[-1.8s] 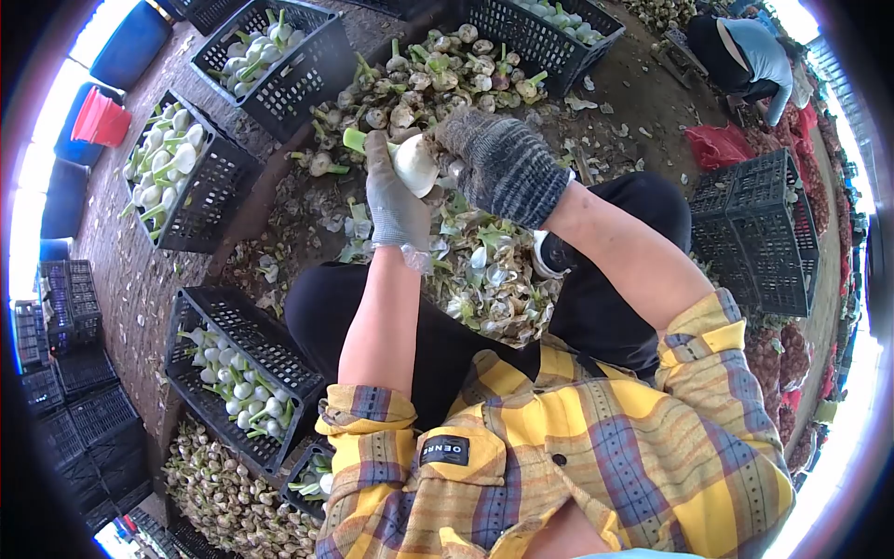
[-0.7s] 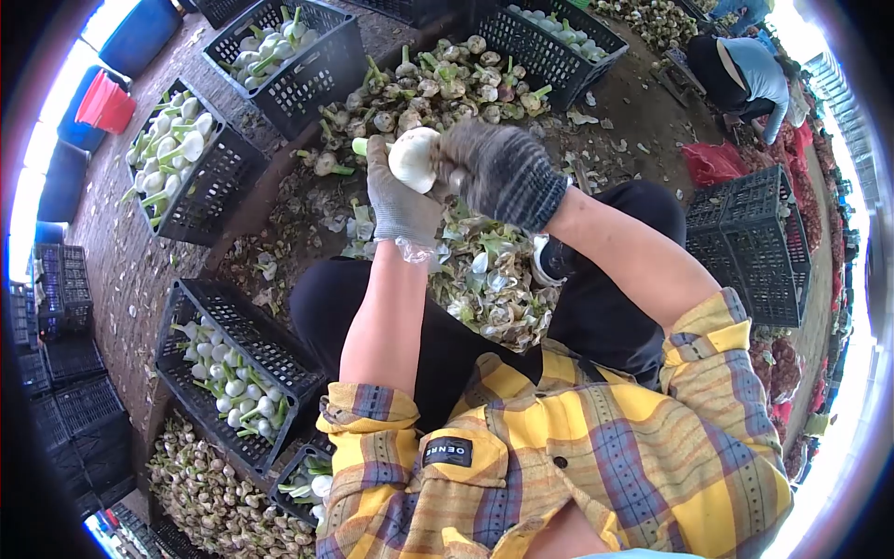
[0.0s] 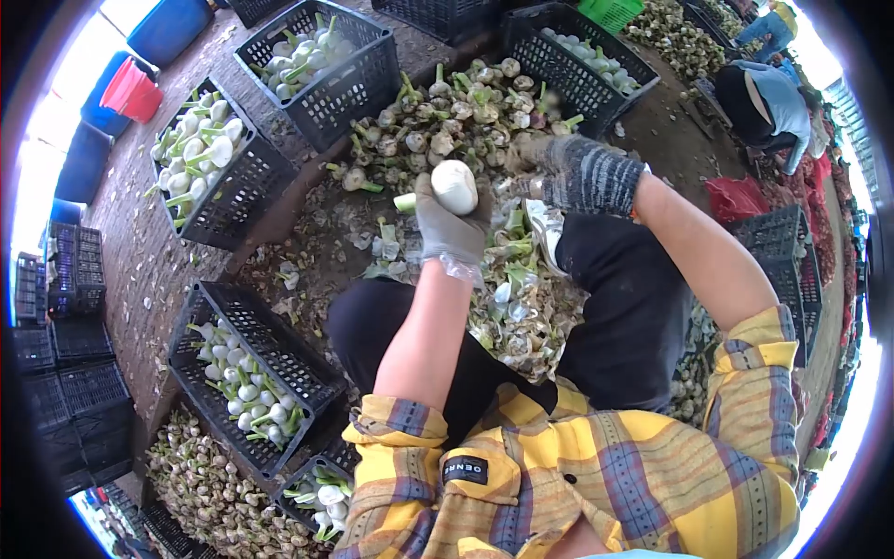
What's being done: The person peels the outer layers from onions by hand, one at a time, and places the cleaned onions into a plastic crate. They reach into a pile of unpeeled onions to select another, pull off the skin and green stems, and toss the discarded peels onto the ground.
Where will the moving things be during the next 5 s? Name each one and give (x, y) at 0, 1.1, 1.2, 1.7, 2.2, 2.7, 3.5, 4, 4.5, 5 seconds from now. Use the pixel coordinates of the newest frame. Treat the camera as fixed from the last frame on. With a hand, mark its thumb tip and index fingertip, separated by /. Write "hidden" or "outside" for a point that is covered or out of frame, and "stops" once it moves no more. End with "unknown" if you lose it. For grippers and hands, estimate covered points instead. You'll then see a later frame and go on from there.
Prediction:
white onion with green stem: hidden (482, 81) (481, 82) (482, 122) (484, 134) (463, 136) (487, 136) stops
left hand: (422, 175)/(449, 169) (433, 109)/(448, 112) (441, 114)/(451, 119) (469, 115)/(459, 118) (469, 120)/(462, 131) (440, 129)/(459, 133) (465, 124)/(476, 134) (469, 125)/(478, 135) (490, 133)/(477, 137) (486, 132)/(472, 139)
right hand: (527, 188)/(518, 166) (483, 105)/(494, 87) (478, 98)/(489, 80) (493, 114)/(492, 123) (495, 131)/(494, 134) (505, 148)/(497, 156) (492, 128)/(489, 137) (505, 144)/(496, 145) (505, 138)/(504, 144) (500, 149)/(497, 150)

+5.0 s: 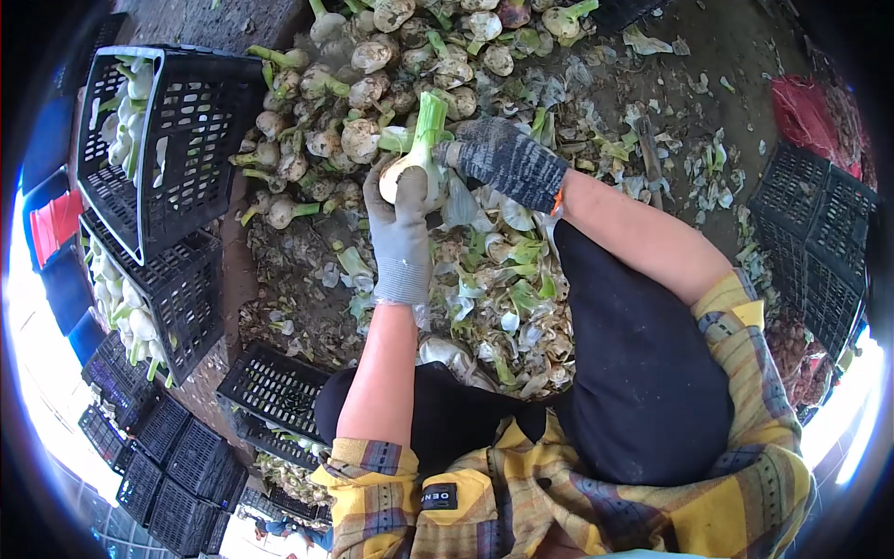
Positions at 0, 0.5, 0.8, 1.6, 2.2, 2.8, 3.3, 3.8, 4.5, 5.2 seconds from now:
white onion with green stem: (412, 179) (425, 185) (431, 188) (419, 180) (412, 188) (384, 190) (427, 208) (425, 209) (402, 195) (437, 214)
left hand: (407, 169)/(391, 162) (385, 170)/(437, 165) (396, 170)/(425, 164) (437, 176)/(403, 158) (421, 170)/(393, 164) (350, 176)/(372, 158) (393, 175)/(414, 173) (383, 187)/(393, 174) (361, 173)/(398, 163) (395, 180)/(417, 159)
right hand: (451, 165)/(448, 160) (464, 147)/(466, 143) (455, 144)/(446, 132) (462, 154)/(458, 151) (468, 167)/(450, 160) (452, 202)/(457, 194) (443, 191)/(443, 198) (453, 191)/(452, 177) (480, 171)/(470, 154) (458, 197)/(476, 180)

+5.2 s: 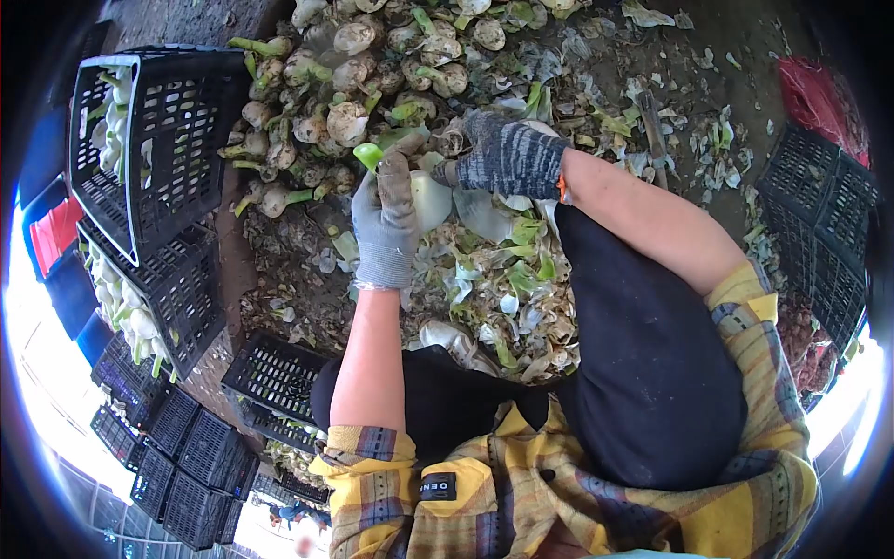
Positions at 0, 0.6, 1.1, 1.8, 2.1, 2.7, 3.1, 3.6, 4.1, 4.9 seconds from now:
white onion with green stem: (423, 197) (390, 177) (411, 178) (406, 163) (379, 163) (371, 180) (339, 176) (107, 178) stops
white onion with green stem: (346, 122) (346, 122) (346, 122) (346, 122) (346, 122) (346, 122) (346, 122) (346, 122) (347, 132) (424, 169)
left hand: (377, 164)/(400, 141) (359, 154)/(360, 140) (383, 152)/(379, 132) (369, 154)/(394, 147) (336, 163)/(367, 142) (329, 168)/(358, 152) (286, 170)/(320, 146) (261, 122)/(259, 112) (360, 132)/(332, 115) (402, 160)/(393, 140)
right hand: (442, 179)/(463, 160) (461, 146)/(448, 130) (436, 163)/(441, 142) (433, 145)/(426, 137) (463, 113)/(450, 132) (427, 246)/(422, 246) (447, 205)/(440, 188) (452, 192)/(449, 183) (443, 152)/(437, 145) (457, 153)/(434, 146)

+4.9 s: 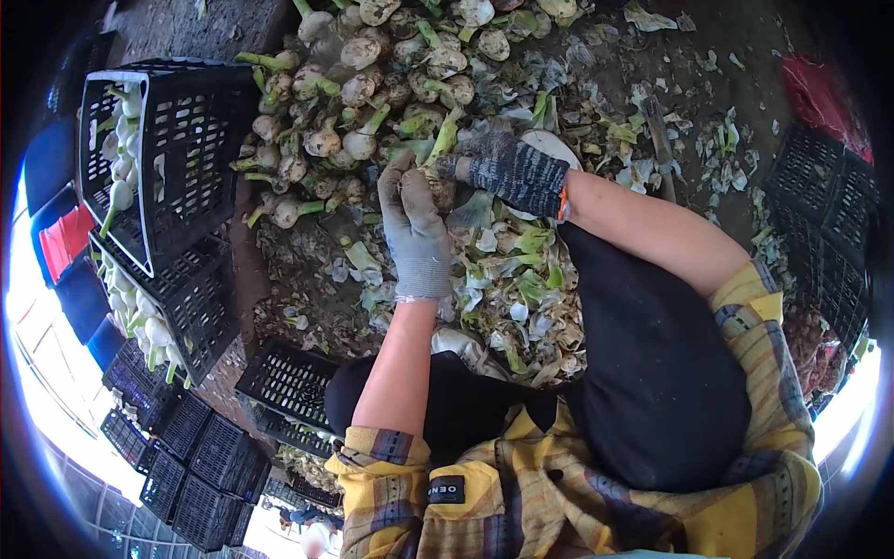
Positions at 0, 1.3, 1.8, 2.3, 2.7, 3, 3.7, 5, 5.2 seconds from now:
white onion with green stem: (433, 184) (436, 180) (437, 177) (433, 182) (395, 183) (383, 188) (433, 197) (419, 176) (422, 177)
left hand: (411, 177)/(402, 156) (406, 164)/(444, 164) (416, 165)/(444, 160) (413, 162)/(433, 156) (358, 171)/(392, 163) (346, 171)/(377, 161) (409, 170)/(417, 158) (395, 161)/(401, 153) (396, 159)/(395, 150)
right hand: (465, 169)/(442, 162) (463, 172)/(465, 166) (486, 165)/(468, 157) (460, 146)/(457, 142) (483, 119)/(472, 124) (462, 176)/(461, 171) (455, 189)/(449, 182) (457, 147)/(451, 148) (455, 133)/(443, 152)

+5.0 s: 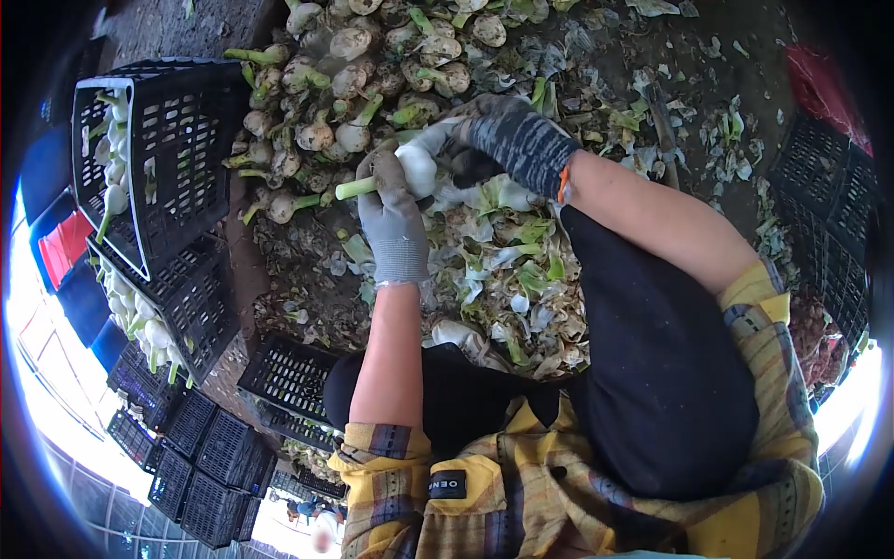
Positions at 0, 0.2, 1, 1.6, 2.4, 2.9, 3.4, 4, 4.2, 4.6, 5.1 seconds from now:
white onion with green stem: (412, 169) (415, 170) (387, 186) (370, 184) hidden hidden hidden hidden hidden hidden hidden
white onion with green stem: hidden hidden hidden hidden (322, 76) (334, 137) (420, 172) (413, 178) (412, 180) (427, 166) (427, 164)
left hand: (385, 154)/(392, 146) (386, 153)/(386, 143) (352, 174)/(373, 159) (338, 175)/(364, 160) (336, 77)/(311, 68) (333, 129)/(336, 126) (416, 164)/(398, 141) (370, 161)/(396, 147) (366, 156)/(407, 149) (399, 148)/(421, 141) (384, 149)/(422, 145)
right hand: (451, 138)/(446, 139) (448, 124)/(436, 144) (453, 144)/(449, 152) (451, 236)/(437, 225) (467, 147)/(459, 138) (417, 151)/(407, 98) (451, 158)/(446, 144) (454, 171)/(444, 158) (452, 164)/(452, 157) (463, 149)/(465, 140) (471, 147)/(472, 140)

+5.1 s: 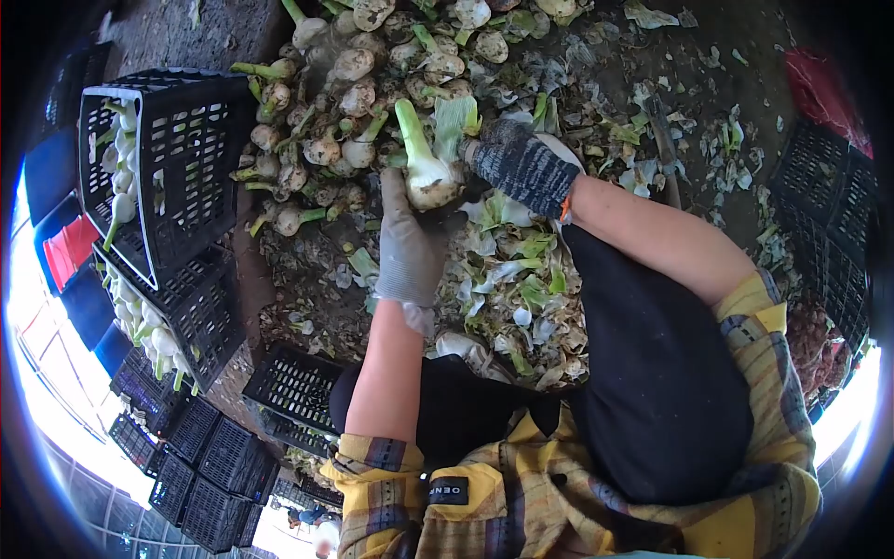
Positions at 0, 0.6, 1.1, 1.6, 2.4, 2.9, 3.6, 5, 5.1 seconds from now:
white onion with green stem: (432, 183) (416, 189) (408, 189) (435, 198) (423, 187) (433, 196) (437, 200) (423, 187) (417, 187)
left hand: (390, 169)/(426, 164) (384, 173)/(400, 164) (388, 167)/(388, 154) (410, 171)/(416, 157) (405, 174)/(386, 153) (422, 184)/(400, 154) (420, 197)/(392, 164) (401, 184)/(391, 163) (404, 188)/(399, 164)
right hand: (474, 166)/(475, 158) (463, 131)/(438, 134) (451, 180)/(447, 149) (464, 183)/(456, 180) (466, 154)/(478, 121) (481, 191)/(455, 186) (461, 190)/(458, 197) (463, 183)/(461, 162) (461, 166)/(459, 156)

